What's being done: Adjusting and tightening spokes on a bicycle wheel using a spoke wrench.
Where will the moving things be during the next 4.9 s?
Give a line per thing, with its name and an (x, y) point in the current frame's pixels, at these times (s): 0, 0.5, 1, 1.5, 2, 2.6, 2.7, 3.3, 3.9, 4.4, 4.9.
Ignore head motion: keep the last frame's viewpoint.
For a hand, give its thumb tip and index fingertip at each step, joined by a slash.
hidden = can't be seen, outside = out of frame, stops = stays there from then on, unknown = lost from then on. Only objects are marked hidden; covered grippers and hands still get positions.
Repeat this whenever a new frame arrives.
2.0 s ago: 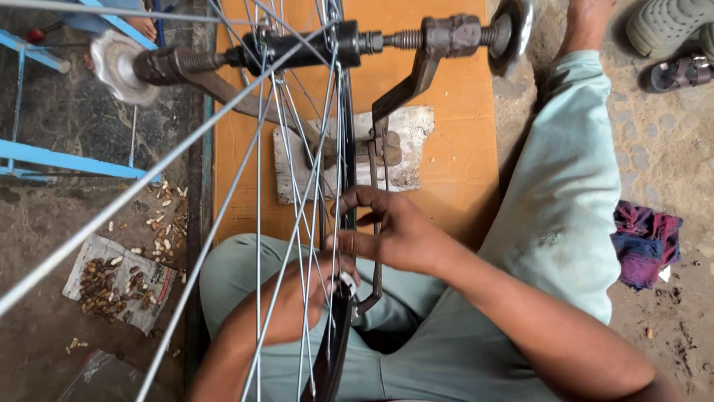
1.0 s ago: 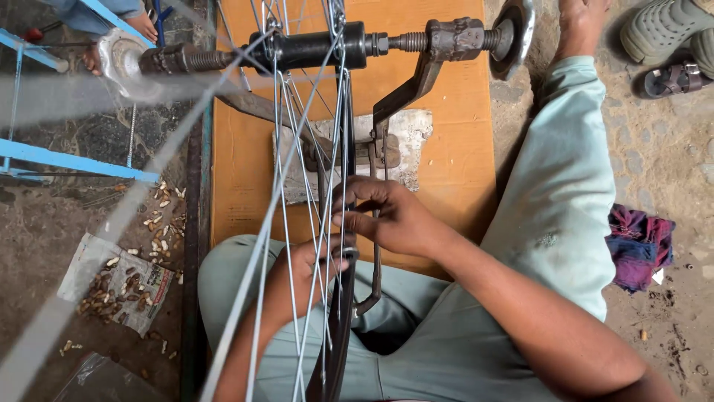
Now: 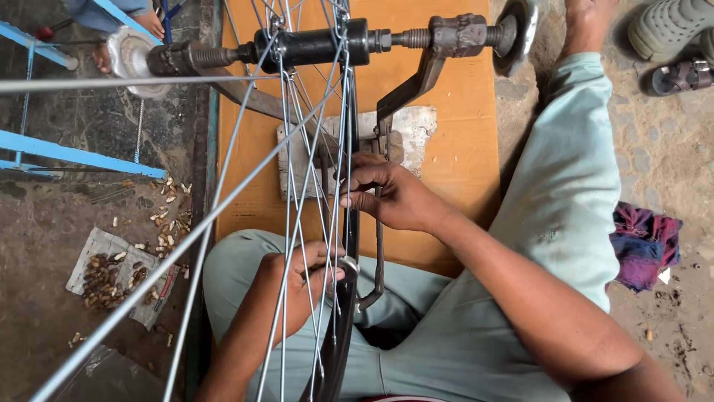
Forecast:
round metal spoke wrench: (346, 265) (344, 284) (345, 276) (346, 258) (327, 230) (345, 273) (347, 278) (345, 279) (354, 262) (345, 275) (343, 298)
left hand: (341, 275)/(342, 253) (343, 300)/(354, 268) (348, 271)/(356, 280) (362, 273)/(358, 249) (330, 243)/(328, 229) (340, 293)/(352, 254) (343, 291)/(354, 259) (369, 305)/(355, 272) (345, 272)/(344, 254) (328, 275)/(335, 257) (346, 316)/(354, 277)
right hand: (343, 208)/(345, 202) (346, 215)/(349, 207) (344, 210)/(348, 201) (347, 195)/(348, 187) (345, 193)/(345, 153) (346, 195)/(343, 159) (346, 197)/(342, 163) (346, 195)/(345, 159) (352, 178)/(354, 138) (350, 172)/(356, 131) (351, 177)/(353, 135)

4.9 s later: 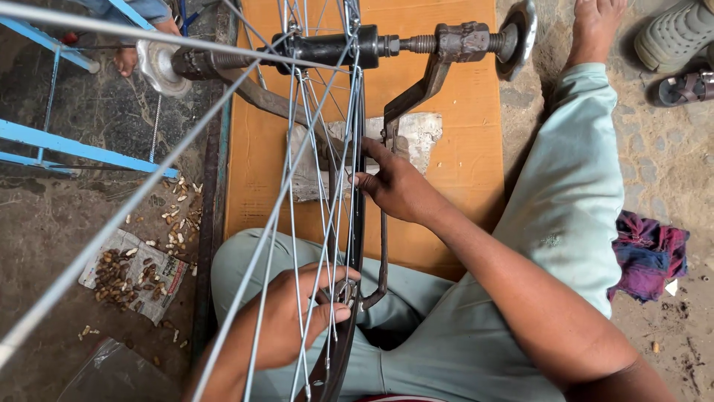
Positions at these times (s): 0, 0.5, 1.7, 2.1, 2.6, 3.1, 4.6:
black spoked bicycle wheel: (324, 50) (320, 50) (323, 56) (332, 54) (293, 39) (299, 60) (332, 44)
round metal spoke wrench: (344, 293) (349, 291) (341, 312) (342, 311) (200, 0) outside hidden
left hand: (346, 310)/(355, 273) (339, 300)/(366, 287) (341, 316)/(356, 300) (335, 319)/(334, 302) (191, 10)/outside outside (331, 227)/(334, 208)
right hand: (354, 178)/(357, 139) (357, 175)/(358, 137) (352, 188)/(355, 150) (358, 182)/(363, 142) (327, 242)/(335, 244) outside (352, 233)/(363, 236)

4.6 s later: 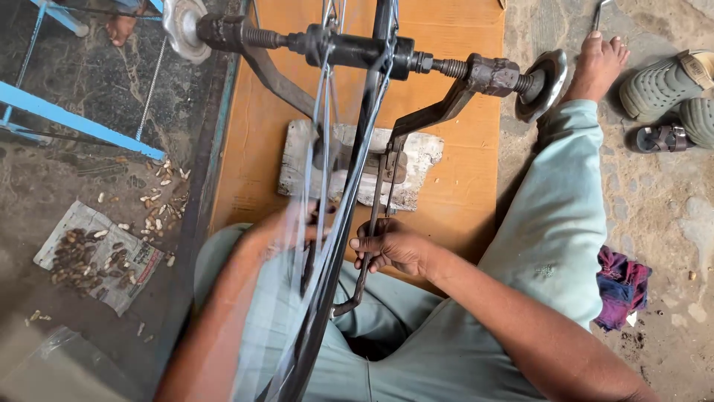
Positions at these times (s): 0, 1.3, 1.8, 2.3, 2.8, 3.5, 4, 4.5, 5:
black spoked bicycle wheel: (357, 51) (354, 52) (355, 53) (358, 56) (362, 62) (366, 61) (353, 49) (363, 63) (368, 69)
left hand: (332, 234)/(336, 215) (303, 309)/(317, 275) (312, 374)/(315, 342) unknown
right hand: (353, 243)/(363, 247) (355, 241)/(364, 245) (356, 241)/(365, 245) (355, 241)/(364, 246) (360, 244)/(367, 248) (366, 240)/(372, 243) (357, 244)/(364, 249) (354, 227)/(371, 197) (338, 218)/(358, 166)

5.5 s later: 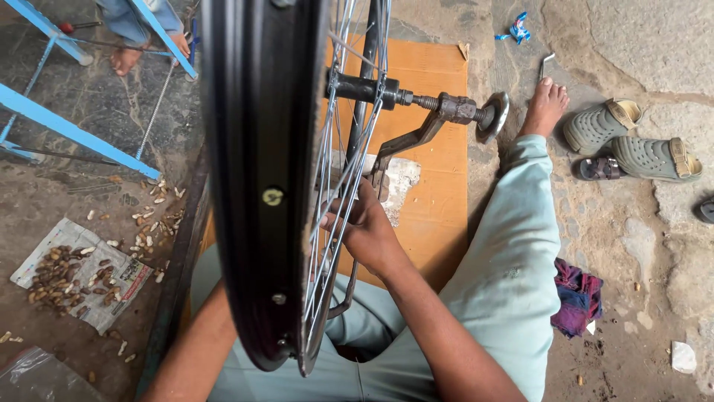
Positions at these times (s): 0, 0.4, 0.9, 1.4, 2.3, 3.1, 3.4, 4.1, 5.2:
black spoked bicycle wheel: (351, 89) (351, 81) (345, 77) (345, 109) (351, 56) (111, 129) (115, 119) (321, 87) (304, 97)
left hand: (304, 249)/(312, 238) (291, 237)/(299, 226) (330, 258)/(339, 246) (326, 267)/(336, 252) (316, 267)/(320, 259) (236, 307)/(238, 296) (230, 291)/(231, 284) (310, 252)/(312, 244) (328, 50)/(283, 13)
right hand: (323, 219)/(339, 182) (331, 218)/(343, 174) (466, 216)/(473, 207) (456, 250)/(459, 249) (556, 217)/(556, 212) (457, 252)/(455, 219) (470, 241)/(471, 218) (334, 251)/(326, 224) (347, 49)/(349, 45)

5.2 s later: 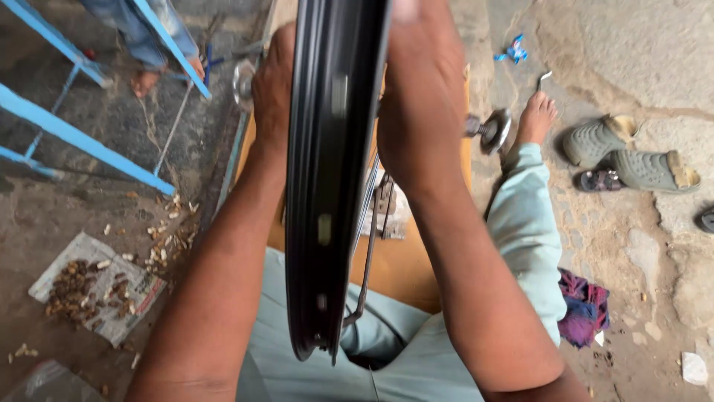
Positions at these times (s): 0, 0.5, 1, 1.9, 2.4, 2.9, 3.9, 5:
black spoked bicycle wheel: (340, 106) (351, 96) (366, 86) hidden hidden (359, 91) (372, 96) (388, 97)
left hand: (360, 61)/(316, 27) (289, 72)/(291, 62) (314, 311)/(314, 292) unknown
right hand: (389, 62)/(392, 59) (367, 251)/(361, 254) (356, 251)/(359, 254) (357, 256)/(361, 261) stops

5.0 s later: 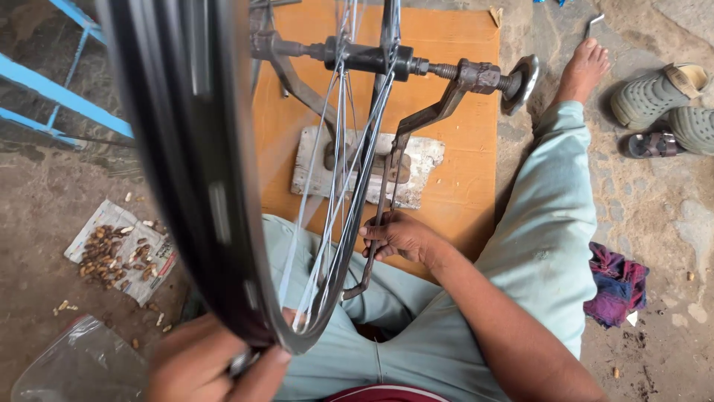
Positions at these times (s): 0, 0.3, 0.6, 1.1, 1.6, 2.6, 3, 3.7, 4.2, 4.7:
black spoked bicycle wheel: (367, 58) (358, 63) (356, 53) (359, 62) (360, 65) (364, 68) (363, 70) (356, 73) (350, 70) (357, 71)
round metal spoke wrench: (242, 361) (227, 377) (273, 324) (316, 274) (340, 246) (334, 273) (338, 266) (342, 265) (322, 245) (350, 270)
left hand: (286, 347)/(292, 312) (270, 329)/(262, 310) (313, 317)/(312, 288) (281, 247)/(285, 235) (332, 242)/(340, 232) (328, 277)/(333, 262) (327, 261)/(342, 252) (351, 285)/(348, 269) (327, 260)/(325, 232) (362, 288)/(354, 262)
right hand: (361, 231)/(366, 236) (357, 232)/(361, 235) (357, 230)/(363, 235) (357, 209)/(362, 182) (338, 216)/(339, 203) (335, 236)/(335, 214) (335, 229)/(336, 206) (342, 235)/(344, 219) (365, 239)/(365, 185) (354, 235)/(372, 188)

